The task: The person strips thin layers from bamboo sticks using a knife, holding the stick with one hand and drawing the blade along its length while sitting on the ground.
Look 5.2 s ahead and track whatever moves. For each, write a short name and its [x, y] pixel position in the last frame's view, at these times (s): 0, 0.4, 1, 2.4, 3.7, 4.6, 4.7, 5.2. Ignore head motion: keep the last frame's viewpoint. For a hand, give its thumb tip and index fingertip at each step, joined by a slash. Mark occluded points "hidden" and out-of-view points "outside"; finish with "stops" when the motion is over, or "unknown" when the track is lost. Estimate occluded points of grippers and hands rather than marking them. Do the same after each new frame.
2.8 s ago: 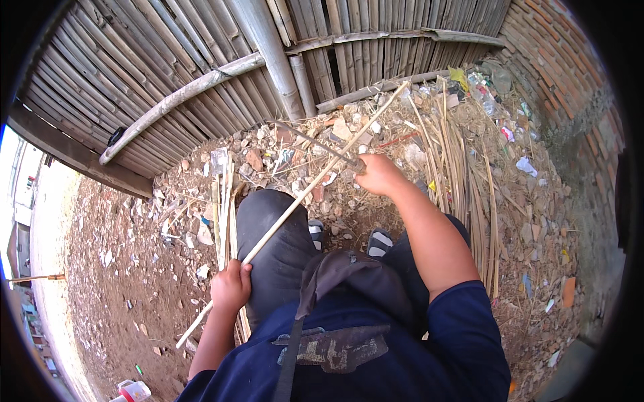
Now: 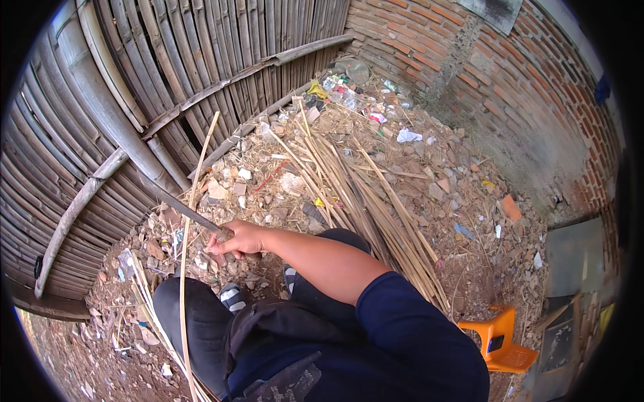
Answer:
long machete knife: [187, 211] [200, 212] [183, 264] [190, 226] [192, 256] [182, 277] [182, 234] [193, 249]
thin pale bamboo stick: [183, 266] [183, 266] [187, 279] [197, 281] [194, 283] [191, 281] [188, 275] [194, 285]
right hand: [212, 251]/[212, 248] [216, 250]/[218, 245] [233, 261]/[227, 245] [233, 249]/[231, 236] [238, 253]/[231, 238] [229, 263]/[225, 251] [231, 247]/[232, 236] [243, 247]/[239, 237]

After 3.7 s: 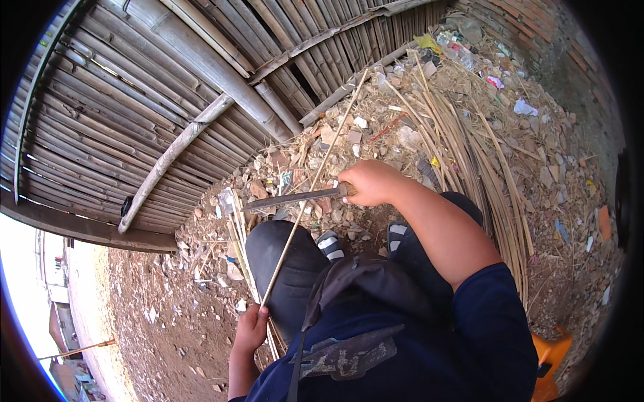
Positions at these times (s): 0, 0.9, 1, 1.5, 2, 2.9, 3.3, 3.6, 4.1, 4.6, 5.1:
long machete knife: [300, 197] [285, 218] [292, 175] [302, 191] [298, 191] [302, 178] [298, 180] [298, 170] [296, 170] [294, 173] [324, 132]
thin pale bamboo stick: [296, 225] [292, 222] [291, 217] [295, 226] [285, 217] [295, 229] [295, 234] [296, 232] [291, 230] stops
left hand: [264, 307]/[264, 316] [266, 299]/[262, 308] [266, 298]/[262, 306] [259, 321]/[256, 327] [263, 296]/[258, 299] [269, 311]/[266, 316] [265, 312]/[262, 316] [261, 312]/[258, 317] [262, 302]/[258, 304] [260, 296]/[257, 305] [257, 293]/[256, 303]
right hand: [349, 200]/[345, 184] [338, 210]/[336, 196] [343, 192]/[345, 182] [356, 194]/[353, 184] [354, 192]/[353, 180] [355, 185]/[357, 172] [353, 188]/[354, 175] [355, 179]/[355, 164] [352, 182]/[353, 169] [349, 183]/[351, 173] [356, 169]/[358, 161]

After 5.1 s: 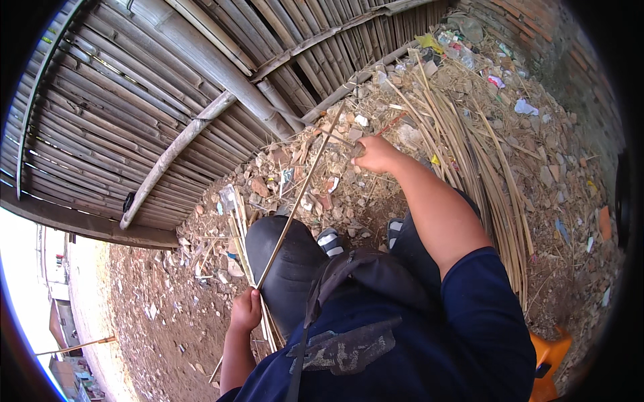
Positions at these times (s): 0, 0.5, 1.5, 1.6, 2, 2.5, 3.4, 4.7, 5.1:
long machete knife: [322, 131] [322, 127] [304, 160] [300, 172] [304, 165] [321, 146] [308, 155] [291, 206] [290, 201]
right hand: [354, 167]/[356, 159] [359, 163]/[360, 154] [363, 171]/[355, 163] [361, 176]/[353, 167] [358, 175]/[357, 162] [359, 175]/[361, 162] [355, 176]/[354, 164] [345, 200]/[343, 192] [349, 191]/[348, 183]

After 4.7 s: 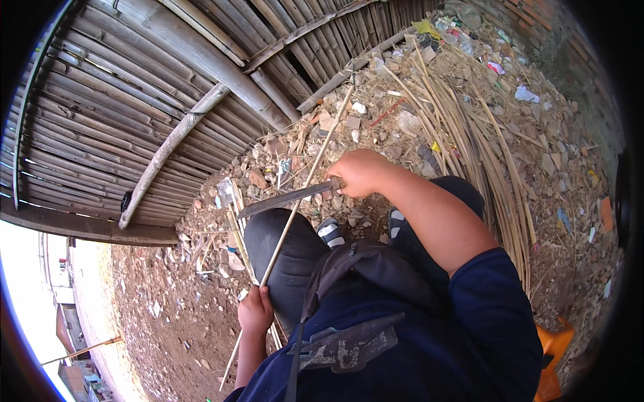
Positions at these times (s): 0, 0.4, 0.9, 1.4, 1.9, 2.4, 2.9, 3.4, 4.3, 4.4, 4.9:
long machete knife: [291, 196] [290, 191] [293, 183] [292, 183] [293, 167] [296, 178] [292, 172] [304, 112] [313, 93] [300, 139] [292, 173]
thin pale bamboo stick: [289, 223] [290, 222] [290, 221] [289, 221] [290, 219] [289, 220] [289, 219] [284, 215] [299, 208] [296, 205] [302, 209]
left hand: [265, 287]/[261, 297] [266, 287]/[261, 296] [265, 286]/[261, 294] [264, 283]/[260, 294] [264, 281]/[259, 293] [263, 282]/[258, 292] [263, 281]/[258, 292] [264, 280]/[260, 291] [268, 306]/[263, 318] [272, 302]/[266, 313] [272, 296]/[263, 304]
right hand: [346, 189]/[344, 180] [350, 179]/[350, 172] [352, 177]/[352, 165] [351, 178]/[350, 169] [351, 177]/[354, 167] [350, 179]/[352, 169] [350, 175]/[353, 165] [332, 160]/[336, 155] [351, 135]/[357, 120] [346, 161]/[345, 144] [346, 179]/[344, 168]

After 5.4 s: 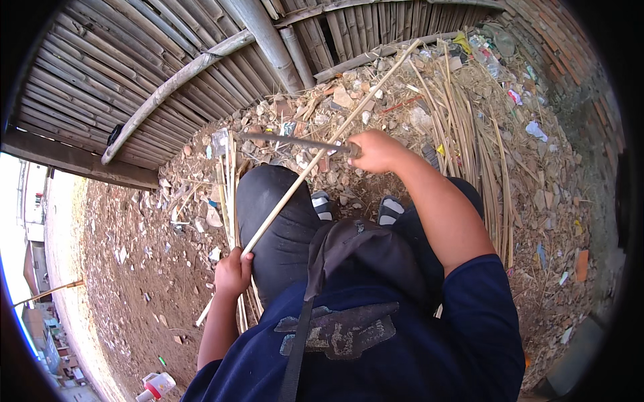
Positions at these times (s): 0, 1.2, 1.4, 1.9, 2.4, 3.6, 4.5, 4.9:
long machete knife: [299, 142] [299, 145] [309, 126] [314, 125] [304, 143] [404, 78] hidden hidden
thin pale bamboo stick: [304, 175] [300, 180] [301, 177] [297, 173] [296, 168] [241, 225] [230, 237] hidden
left hand: [250, 253]/[240, 261] [250, 253]/[240, 259] [250, 252]/[240, 258] [250, 251]/[241, 257] [250, 246]/[242, 252] [238, 278]/[236, 286] [246, 274]/[245, 280] [255, 260]/[256, 270]
right hand: [354, 162]/[358, 151] [354, 164]/[350, 154] [357, 157]/[357, 150] [355, 159]/[356, 150] [354, 171]/[348, 159] [416, 108]/[420, 106] [481, 171]/[485, 166] [481, 173]/[485, 168]

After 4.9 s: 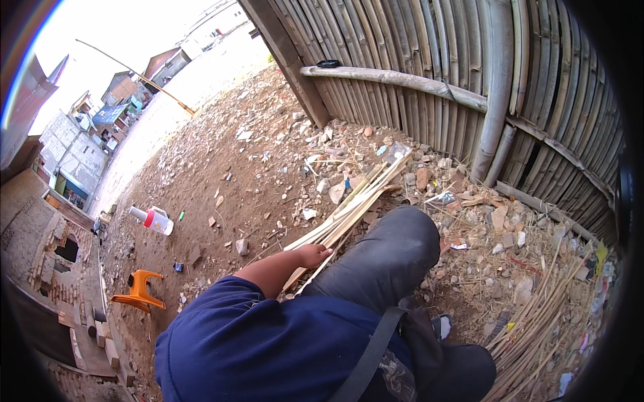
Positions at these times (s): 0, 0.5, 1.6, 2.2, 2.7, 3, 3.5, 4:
long machete knife: hidden hidden [500, 396] outside [575, 331] [470, 233] [444, 228] [446, 223]
flat bamboo strip with dark side: hidden hidden [511, 372] [482, 345] [478, 284] [449, 245] [437, 242] [440, 243]
left hand: [332, 251]/[323, 255] [339, 235]/[335, 244] [498, 292]/[531, 268] [477, 286]/[489, 266] [387, 245]/[376, 235] [349, 250]/[336, 251] [346, 248]/[333, 250] [346, 246]/[333, 248]
right hand: [509, 370]/[515, 370] [510, 377]/[516, 377] outside outside [532, 398]/outside [482, 295]/[496, 293] [458, 277]/[469, 272] [467, 275]/[475, 264]

